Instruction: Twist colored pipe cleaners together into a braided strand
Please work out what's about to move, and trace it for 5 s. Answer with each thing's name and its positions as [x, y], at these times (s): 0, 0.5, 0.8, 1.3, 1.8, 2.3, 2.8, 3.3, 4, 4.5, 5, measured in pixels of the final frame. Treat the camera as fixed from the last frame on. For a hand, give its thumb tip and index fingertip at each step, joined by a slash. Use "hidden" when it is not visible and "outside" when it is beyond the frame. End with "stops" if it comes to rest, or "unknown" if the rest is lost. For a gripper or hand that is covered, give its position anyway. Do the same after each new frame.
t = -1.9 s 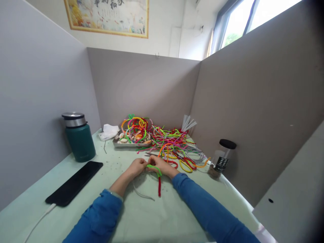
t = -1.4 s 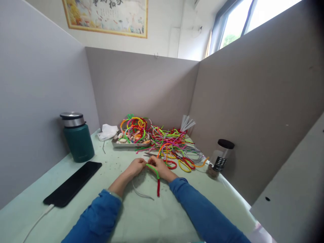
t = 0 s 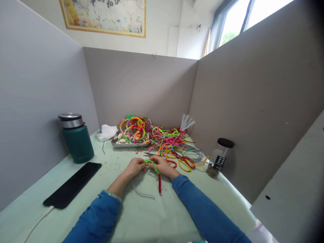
left hand: [148, 163]/[145, 169] [150, 162]/[145, 167] [149, 160]/[144, 165] [149, 159]/[145, 166] [146, 156]/[143, 159] [145, 160]/[147, 159] [146, 160]/[148, 160] [147, 160]/[148, 161] [149, 161]/[145, 166] [149, 162]/[145, 167] [149, 163]/[146, 170]

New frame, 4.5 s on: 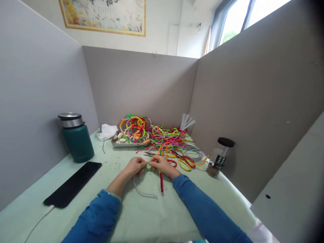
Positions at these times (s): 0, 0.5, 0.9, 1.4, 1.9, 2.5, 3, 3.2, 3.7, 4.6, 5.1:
left hand: [150, 162]/[145, 167] [149, 162]/[146, 169] [149, 161]/[147, 167] [144, 165]/[148, 165] [145, 163]/[147, 167] [149, 161]/[145, 169] [149, 159]/[148, 167] [148, 157]/[145, 165] [148, 158]/[147, 160] [146, 162]/[148, 162] [148, 162]/[146, 166]

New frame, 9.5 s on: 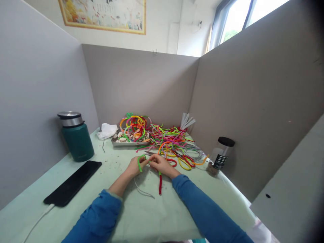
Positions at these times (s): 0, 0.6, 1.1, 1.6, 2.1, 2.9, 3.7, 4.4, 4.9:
left hand: [150, 161]/[144, 165] [147, 158]/[144, 164] [149, 159]/[148, 159] [148, 162]/[149, 162] [148, 162]/[149, 163] [148, 162]/[147, 165] [150, 162]/[146, 168] stops

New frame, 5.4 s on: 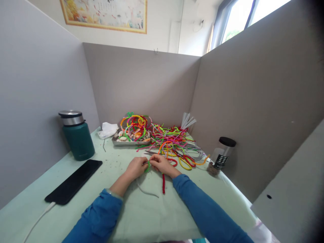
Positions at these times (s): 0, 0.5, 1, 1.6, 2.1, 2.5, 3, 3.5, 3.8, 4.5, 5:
left hand: [147, 165]/[147, 166] [147, 163]/[147, 169] [148, 160]/[146, 168] [151, 162]/[146, 169] [151, 161]/[148, 168] [148, 157]/[147, 163] [147, 157]/[147, 162] [150, 158]/[147, 166] [150, 158]/[146, 165] [151, 161]/[147, 164] [149, 162]/[147, 162]

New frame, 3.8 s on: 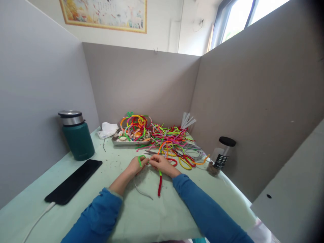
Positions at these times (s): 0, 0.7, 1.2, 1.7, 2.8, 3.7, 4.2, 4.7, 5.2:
left hand: [150, 158]/[146, 165] [150, 161]/[146, 163] [149, 161]/[147, 162] [150, 160]/[148, 161] [147, 161]/[148, 162] [150, 157]/[147, 162] [150, 158]/[147, 162] [150, 160]/[149, 159] [148, 160]/[149, 159]

